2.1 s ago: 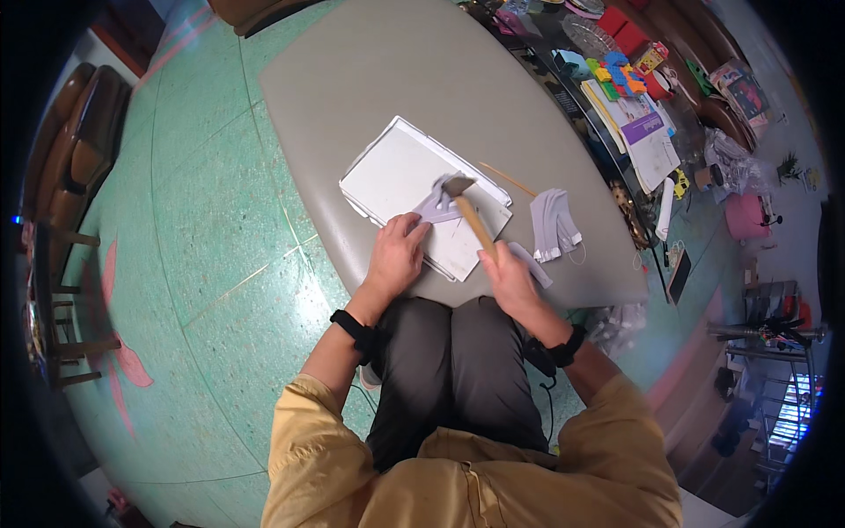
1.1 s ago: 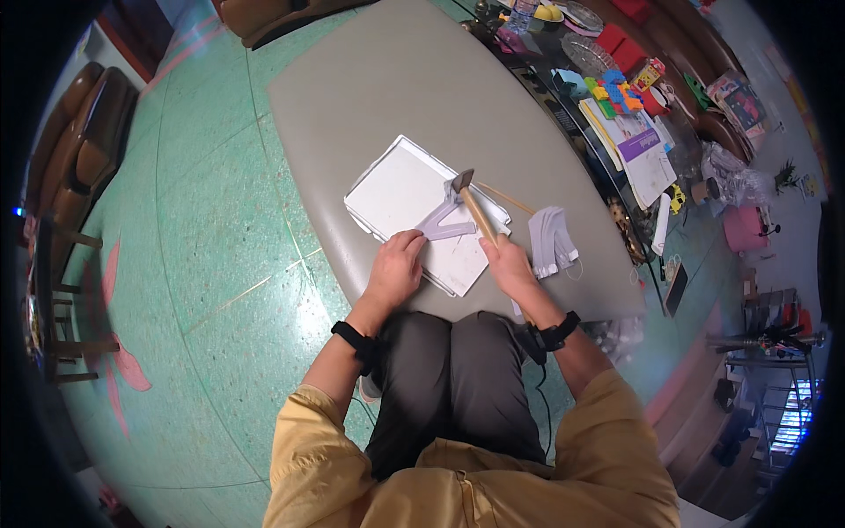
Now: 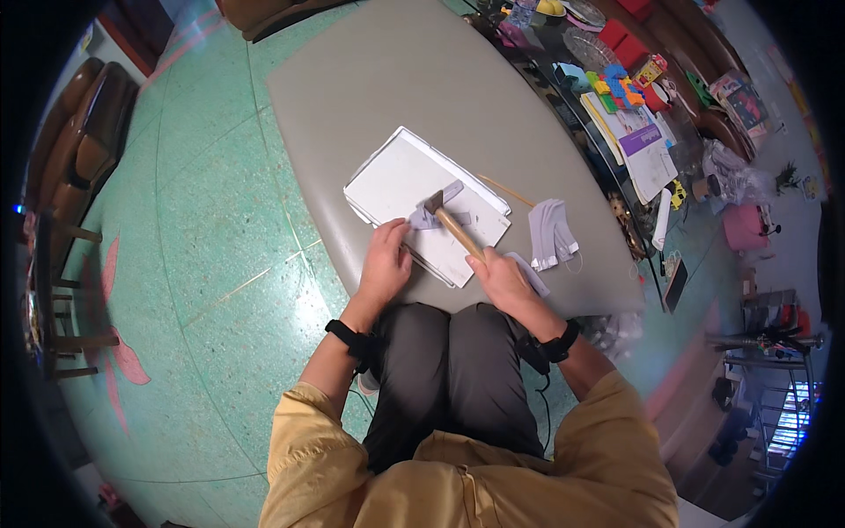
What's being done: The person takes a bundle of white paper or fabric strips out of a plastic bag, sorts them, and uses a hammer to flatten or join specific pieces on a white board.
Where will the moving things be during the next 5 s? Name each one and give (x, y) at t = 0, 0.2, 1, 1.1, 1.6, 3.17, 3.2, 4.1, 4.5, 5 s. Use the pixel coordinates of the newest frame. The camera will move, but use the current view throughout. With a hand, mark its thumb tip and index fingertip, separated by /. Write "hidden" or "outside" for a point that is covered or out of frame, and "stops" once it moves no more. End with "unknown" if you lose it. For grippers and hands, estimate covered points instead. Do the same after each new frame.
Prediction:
wooden-handled hammer: (459, 234) (455, 237) (474, 214) (465, 212) (462, 231) (506, 222) stops
V-shaped lavender fabric strip: (422, 219) (443, 206) (435, 211) (435, 213) (436, 213) (438, 259) (442, 261) (445, 306) (459, 305) (420, 238)
V-shaped lavender fabric strip: (527, 272) (527, 272) (527, 272) (527, 272) (527, 272) hidden hidden (524, 276) (530, 288) (476, 257)
left hand: (405, 252)/(412, 228) (388, 245)/(390, 224) (417, 241)/(424, 221) (415, 240)/(423, 220) (408, 244)/(418, 224) (433, 245)/(435, 218) (438, 247)/(440, 219) (443, 289)/(454, 300) (451, 287)/(462, 301) (413, 227)/(410, 219)
right hand: (472, 260)/(486, 265) (464, 256)/(479, 261) (475, 232)/(488, 240) (470, 233)/(482, 241) (468, 250)/(481, 256) (508, 242)/(508, 239) (507, 248)/(500, 251) (532, 286)/(532, 290) (542, 311)/(542, 313) (501, 272)/(497, 281)

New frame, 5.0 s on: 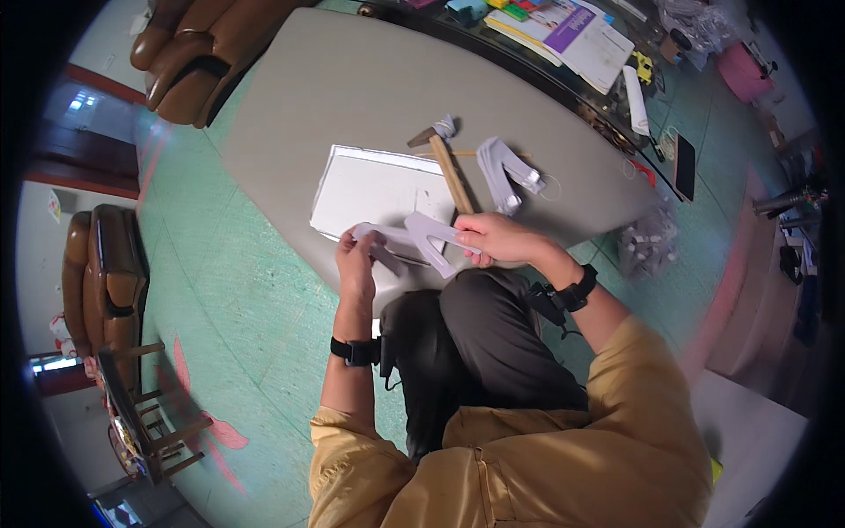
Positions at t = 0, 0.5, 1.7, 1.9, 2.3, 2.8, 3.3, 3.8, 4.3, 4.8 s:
wooden-handled hammer: (453, 181) (453, 181) (434, 220) (442, 226) (458, 210) (436, 232) (425, 225) (440, 237) (462, 232) (433, 229)
V-shaped lavender fabric strip: (382, 239) (340, 204) stops
V-shaped lavender fabric strip: (430, 235) (420, 238) (412, 231) (415, 232) (408, 225) (406, 229) (395, 233) (398, 220) stops
left hand: (370, 232)/(368, 226) (400, 236)/(404, 236) (410, 254)/(404, 228) (410, 254)/(403, 226) (410, 256)/(402, 227) (400, 263)/(399, 236) (393, 267)/(391, 241) (399, 260)/(393, 232) stops
right hand: (456, 240)/(459, 248) (440, 206)/(452, 207) (463, 248)/(482, 249) (468, 251)/(486, 251) (477, 241)/(495, 244) (459, 249)/(479, 248) (453, 246)/(473, 248) (470, 252)/(491, 253) (490, 251)/(509, 252) (458, 244)/(479, 243)

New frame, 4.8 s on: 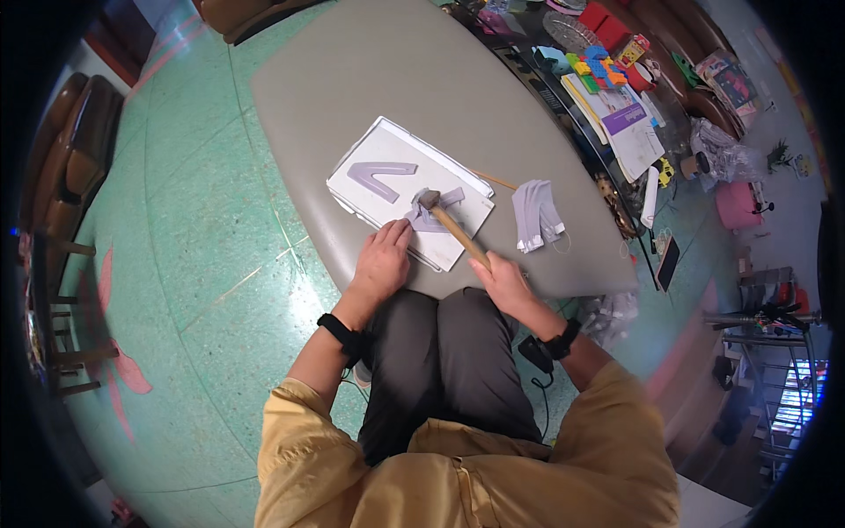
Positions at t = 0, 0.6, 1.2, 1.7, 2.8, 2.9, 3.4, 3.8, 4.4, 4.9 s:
wooden-handled hammer: (461, 236) (476, 222) (459, 223) (485, 189) (490, 205) stops
V-shaped lavender fabric strip: (425, 219) (429, 218) (425, 220) (419, 218) (407, 193) (409, 192) (391, 195) stops
stack of lavender fabric strips: (536, 213) (536, 213) (536, 213) (536, 213) (526, 213) (524, 214) (520, 212) (461, 266) (434, 299) (437, 304)
left hand: (402, 256)/(410, 226) (403, 258)/(411, 226) (405, 248)/(410, 223) (400, 212)/(402, 203) (397, 197)/(401, 177) (406, 201)/(410, 182) (463, 239)/(451, 196) (439, 281)/(440, 225) (378, 268)/(426, 256) (377, 269)/(435, 256)
right hand: (473, 260)/(488, 266) (484, 248)/(496, 258) (474, 251)/(487, 258) (490, 230)/(501, 208) (535, 206)/(534, 208) (532, 209)/(533, 214) (519, 219)/(528, 212) (476, 292)/(485, 258) (481, 302)/(468, 301) (470, 316)/(466, 316)

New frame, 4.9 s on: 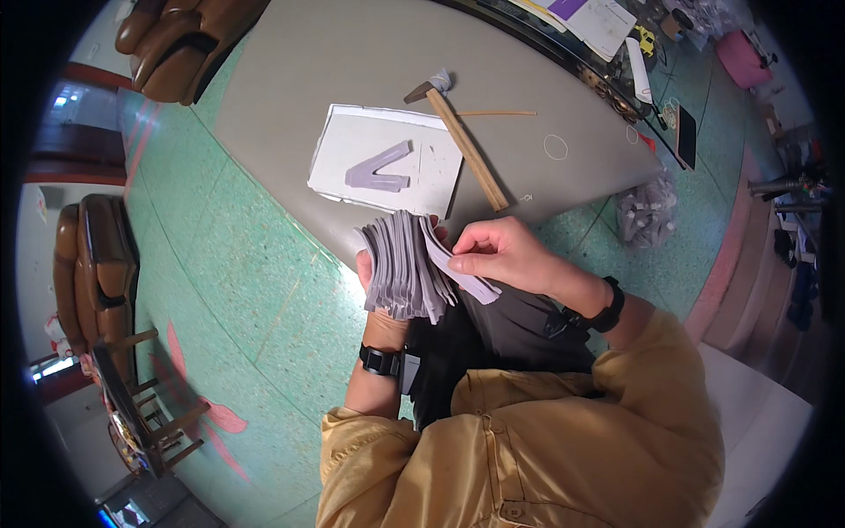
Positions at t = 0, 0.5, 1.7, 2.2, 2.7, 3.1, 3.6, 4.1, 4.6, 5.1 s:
stack of lavender fabric strips: (409, 264) (409, 263) (419, 257) (427, 256) (421, 261) (410, 264) (403, 270) (410, 269) (422, 272) (434, 267)
left hand: (359, 249)/(415, 214) (369, 246)/(430, 217) (380, 242)/(424, 216) (388, 241)/(427, 219) (383, 241)/(424, 218) (377, 246)/(423, 223) (417, 249)/(429, 236) (357, 257)/(410, 224) (385, 248)/(422, 230) (391, 251)/(432, 230)
right hand: (453, 264)/(452, 263) (453, 269)/(460, 268) (461, 262)/(469, 257) (468, 261)/(478, 252) (460, 272)/(459, 250) (441, 293)/(446, 260) (449, 295)/(443, 265) (447, 284)/(451, 259) (448, 279)/(462, 255) (441, 281)/(470, 254)

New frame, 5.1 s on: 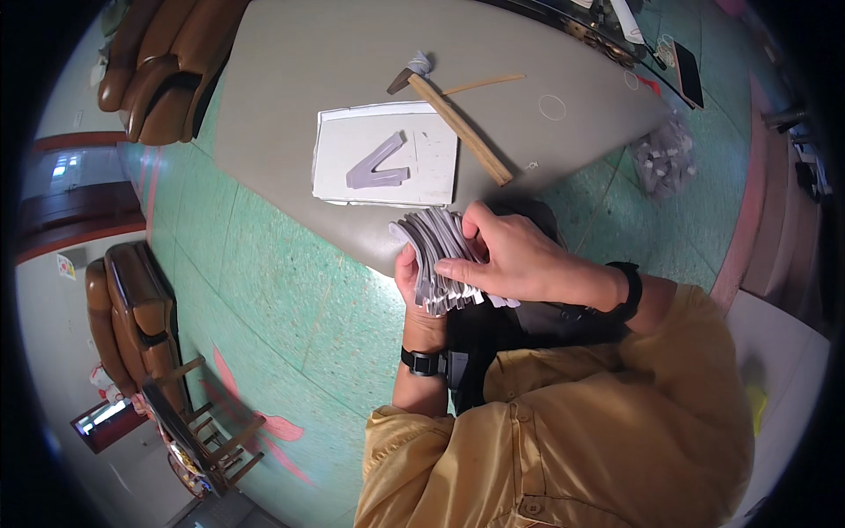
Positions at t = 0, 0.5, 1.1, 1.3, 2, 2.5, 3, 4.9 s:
stack of lavender fabric strips: (441, 257) (445, 259) (465, 276) (471, 280) (475, 271) (470, 275) (486, 271) (476, 243)
left hand: (400, 247)/(438, 218) (414, 242)/(445, 219) (439, 234)/(466, 221) (441, 237)/(470, 224) (460, 236)/(482, 232) (462, 230)/(481, 223) (469, 227)/(490, 224) (464, 230)/(459, 208)
right hand: (449, 271)/(476, 238) (455, 268)/(476, 230) (473, 258)/(457, 253) (477, 252)/(464, 251) (477, 234)/(452, 234) (466, 268)/(457, 267) (458, 242)/(456, 238) (474, 192)/(468, 168)

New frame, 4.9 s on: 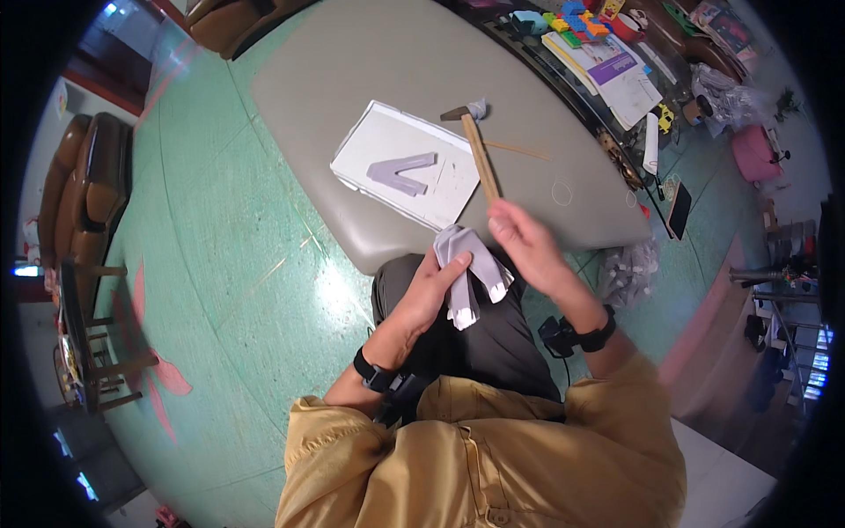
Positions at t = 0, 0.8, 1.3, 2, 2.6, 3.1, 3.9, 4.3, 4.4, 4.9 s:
V-shaped lavender fabric strip: (389, 174) (389, 174) (389, 174) (389, 174) (390, 177) (396, 191) hidden hidden hidden hidden
V-shaped lavender fabric strip: (389, 169) (389, 169) (389, 169) (389, 169) (390, 173) (396, 187) (423, 220) (429, 222) (431, 223) (437, 227)
stack of lavender fabric strips: (467, 269) (453, 264) (444, 266) (450, 272) (376, 250) (375, 256) (424, 284) (426, 289) stops
left hand: (466, 253)/(463, 236) (449, 274)/(446, 222) (417, 253)/(441, 230) (453, 258)/(443, 227) (352, 241)/(366, 228) (350, 248)/(366, 216) (408, 292)/(412, 239) stops
right hand: (494, 224)/(492, 206) (469, 275)/(484, 218) (482, 228)/(465, 242) (451, 249)/(459, 213) (408, 166)/(407, 156) (417, 200)/(416, 196) (448, 234)/(443, 222) (455, 248)/(448, 236) (455, 250)/(448, 238) (456, 245)/(460, 236)

